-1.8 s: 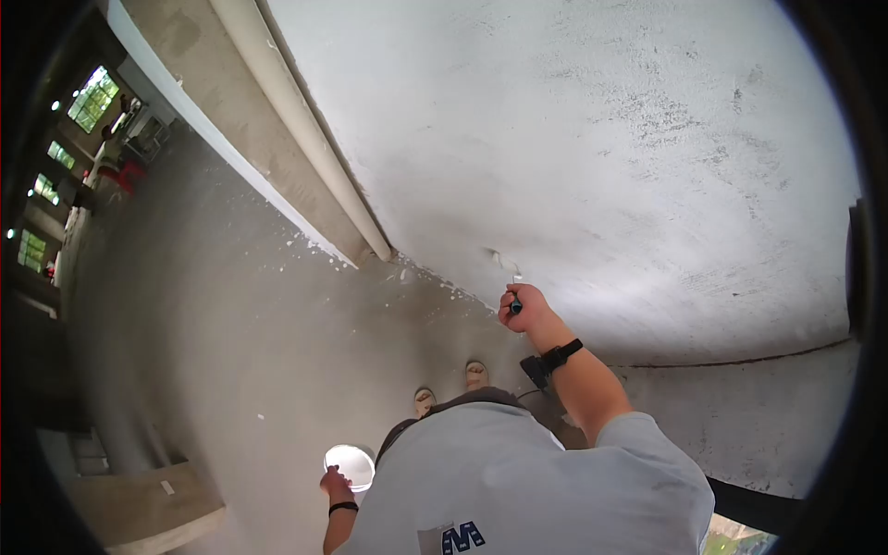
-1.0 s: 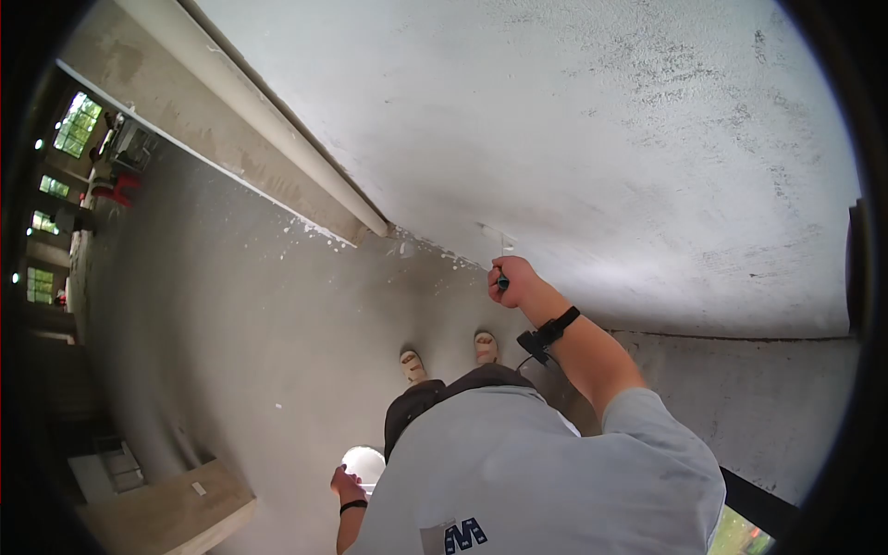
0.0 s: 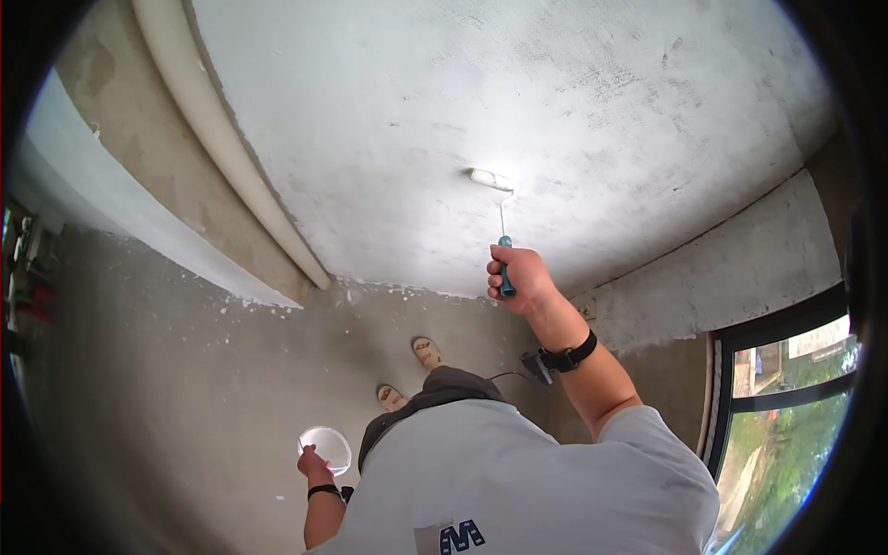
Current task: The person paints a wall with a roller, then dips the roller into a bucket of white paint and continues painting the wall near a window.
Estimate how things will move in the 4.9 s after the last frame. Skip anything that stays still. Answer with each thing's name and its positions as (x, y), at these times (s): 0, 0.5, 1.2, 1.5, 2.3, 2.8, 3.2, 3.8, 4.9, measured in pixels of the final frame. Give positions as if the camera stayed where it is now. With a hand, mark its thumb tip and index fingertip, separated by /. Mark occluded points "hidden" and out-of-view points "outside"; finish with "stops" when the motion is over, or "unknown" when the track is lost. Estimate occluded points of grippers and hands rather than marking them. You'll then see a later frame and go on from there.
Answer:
small paint roller with teal handle: (502, 219) (491, 218) (488, 220) (482, 229) (453, 253) (449, 256) (463, 245) (491, 220) (419, 239)
small white paint bucket: (325, 451) (335, 466) (327, 442) (330, 447) (347, 473) (353, 485) (341, 467) (330, 433) (368, 492)
left hand: (314, 446)/(317, 444) (324, 461)/(325, 459) (319, 439)/(321, 441) (321, 445)/(321, 447) (334, 479)/(334, 478) (338, 488)/(340, 487) (330, 466)/(332, 466) (321, 428)/(325, 434) (373, 503)/(366, 503)
right hand: (496, 249)/(499, 258) (479, 256)/(482, 264) (483, 253)/(487, 261) (479, 254)/(483, 259) (447, 268)/(451, 268) (442, 268)/(451, 266) (459, 262)/(469, 263) (493, 258)/(498, 266) (420, 249)/(428, 250)

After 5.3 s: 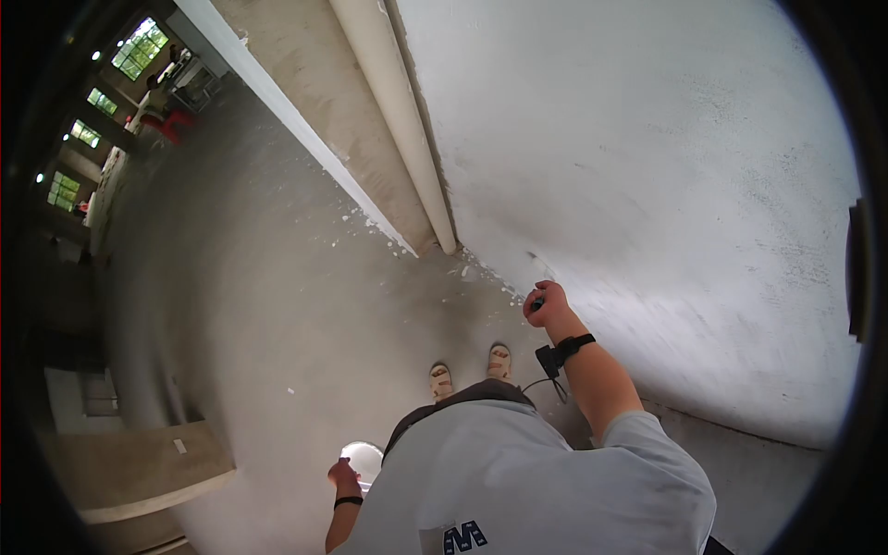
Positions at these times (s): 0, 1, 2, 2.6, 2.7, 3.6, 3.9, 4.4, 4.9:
small paint roller with teal handle: (544, 277) (593, 311) (558, 290) (578, 293) (584, 298) (703, 352) (678, 293) (684, 244) (718, 206)
small white paint bucket: (362, 463) (355, 390) (363, 438) (360, 422) (360, 408) (368, 377) (362, 382) (362, 429) (360, 421)
left hand: (351, 456)/(352, 461) (355, 384)/(353, 386) (348, 431)/(352, 435) (359, 416)/(352, 415) (364, 413)/(355, 398) (370, 380)/(370, 369) (361, 381)/(363, 378) (364, 426)/(359, 419) (352, 414)/(354, 413)
right hand: (539, 283)/(544, 290) (580, 339)/(579, 345) (560, 294)/(564, 299) (582, 298)/(587, 304) (587, 303)/(592, 309) (645, 390)/(633, 402) (625, 350)/(613, 360) (624, 287)/(618, 293) (657, 247)/(650, 250)

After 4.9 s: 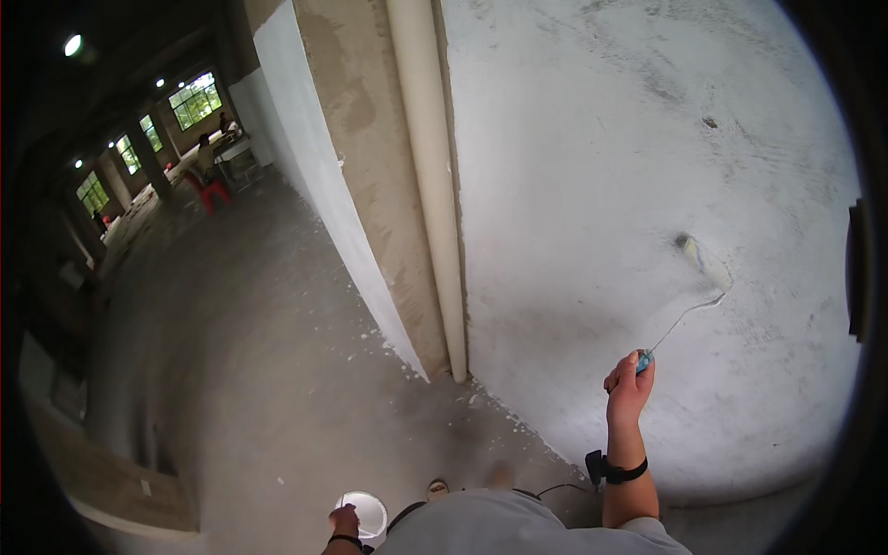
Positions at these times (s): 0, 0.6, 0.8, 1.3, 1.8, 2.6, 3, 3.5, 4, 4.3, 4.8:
small paint roller with teal handle: (683, 315) (628, 388) (630, 391) (617, 377) (645, 328) (617, 406) (649, 419) (642, 408) (677, 368) (688, 359) (636, 417)
small white paint bucket: (361, 516) (354, 494) (351, 498) (356, 518) (362, 511) (357, 507) (358, 495) (370, 486) (375, 473) stops
left hand: (354, 508)/(355, 508) (355, 495)/(354, 487) (352, 493)/(352, 495) (353, 512)/(350, 510) (361, 512)/(358, 502) (361, 506)/(357, 497) (362, 496)/(359, 486) (368, 481)/(365, 480) (377, 478)/(384, 470) (376, 468)/(379, 464) (371, 465)/(374, 466)
right hand: (638, 354)/(634, 357) (591, 425)/(589, 434) (591, 427)/(589, 436) (580, 408)/(578, 419) (605, 365)/(601, 374) (580, 442)/(577, 452) (608, 445)/(601, 455) (605, 433)/(597, 445) (640, 395)/(630, 406) (649, 388)/(639, 398) (604, 453)/(599, 464)

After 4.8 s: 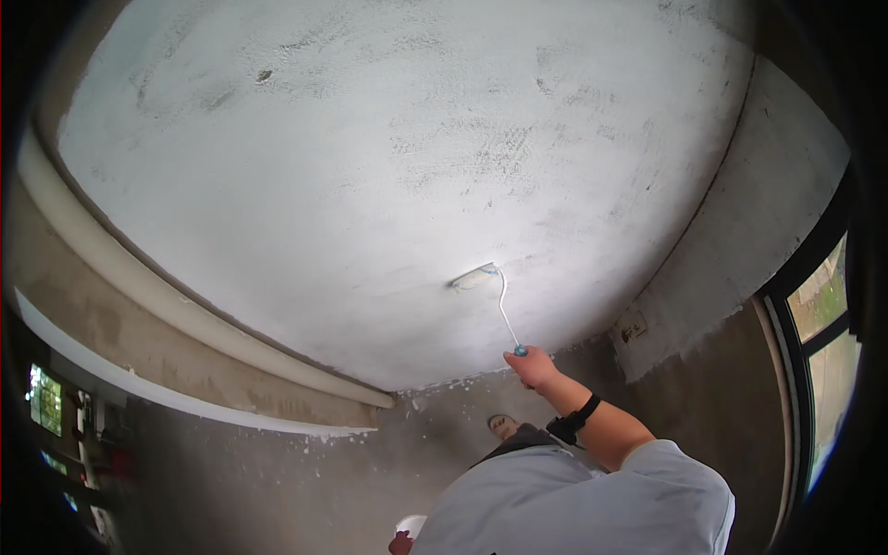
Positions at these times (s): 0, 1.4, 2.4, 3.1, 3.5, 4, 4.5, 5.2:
small paint roller with teal handle: (501, 307) (558, 238) (559, 328) (498, 312) (446, 301) (445, 317) (554, 334) (475, 321)
small white paint bucket: (412, 529) (416, 508) (436, 536) (446, 531) (463, 552) outside outside (429, 551)
left hand: (408, 528)/(411, 526) (410, 503)/(411, 502) (423, 536)/(427, 534) (435, 536)/(440, 533) (445, 554)/(450, 552) outside outside (417, 554)/(423, 554)
right hand: (509, 355)/(517, 364) (536, 279)/(541, 291) (568, 353)/(574, 358) (513, 329)/(522, 333) (455, 331)/(466, 338) (460, 353)/(467, 359) (559, 374)/(567, 378) (484, 358)/(502, 367)

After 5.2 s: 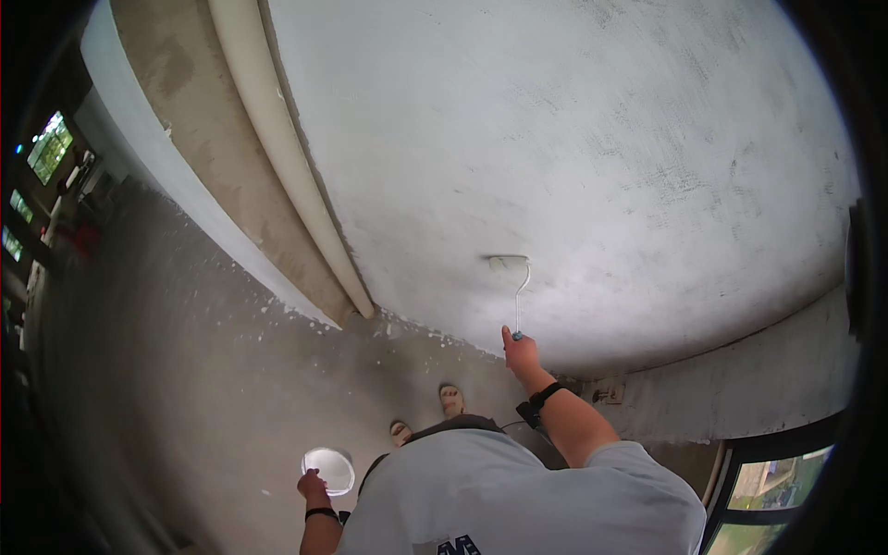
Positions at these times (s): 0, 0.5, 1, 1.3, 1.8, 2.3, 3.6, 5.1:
small paint roller with teal handle: (519, 293) (492, 254) (543, 346) (571, 372) (546, 327) (464, 284) (562, 338) (634, 344)
small white paint bucket: (329, 472) (338, 500) (334, 482) (330, 462) (333, 457) (349, 506) (324, 468) (396, 500)
left hand: (316, 469)/(321, 471) (330, 491)/(333, 491) (325, 476)/(329, 478) (324, 458)/(329, 462) (324, 455)/(329, 455) (341, 509)/(346, 507) (321, 466)/(325, 467) (385, 501)/(385, 499)
right hand: (506, 330)/(513, 347) (477, 292)/(479, 316) (535, 376)/(535, 393) (561, 402)/(562, 413) (553, 358)/(561, 369) (478, 311)/(489, 320) (562, 380)/(567, 388) (619, 369)/(615, 379)

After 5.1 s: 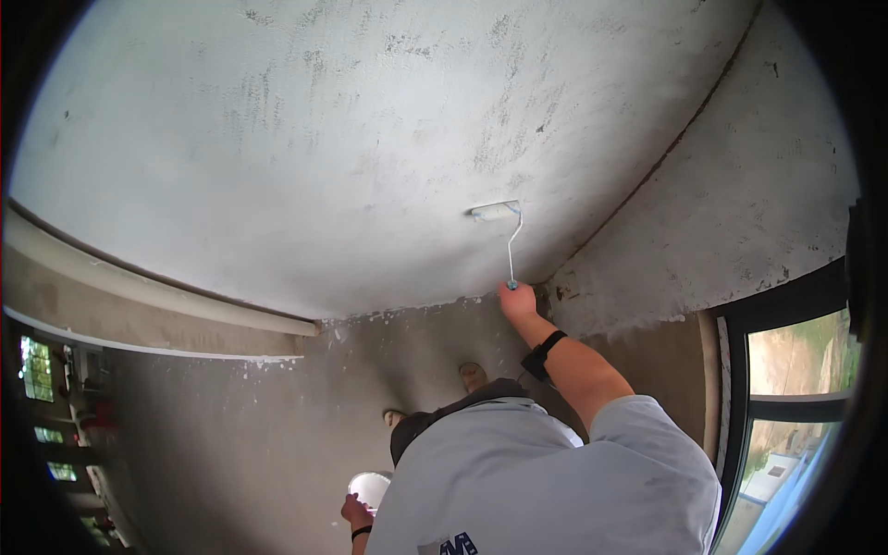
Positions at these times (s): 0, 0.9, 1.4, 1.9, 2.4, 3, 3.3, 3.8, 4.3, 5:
small paint roller with teal handle: (509, 243) (497, 242) (471, 188) (485, 232) (546, 220) (582, 190) (577, 195) (562, 205) (564, 180) (544, 218)
small white paint bucket: (369, 494) (359, 488) (367, 483) (376, 491) (367, 491) (370, 474) stops
left hand: (358, 499)/(360, 496) (343, 491)/(349, 489) (357, 483)/(356, 488) (362, 493)/(367, 494) (357, 489)/(361, 490) (355, 477)/(359, 475) (364, 484)/(362, 484) (361, 482)/(363, 481) (362, 485)/(354, 477) (365, 487)/(353, 478)
right hand: (503, 281)/(510, 293) (506, 295)/(509, 298) (483, 257)/(478, 257) (495, 292)/(498, 302) (545, 280)/(541, 291) (566, 253)/(566, 262) (561, 260)/(566, 265) (556, 261)/(564, 265) (558, 247)/(551, 263) (542, 278)/(537, 288)

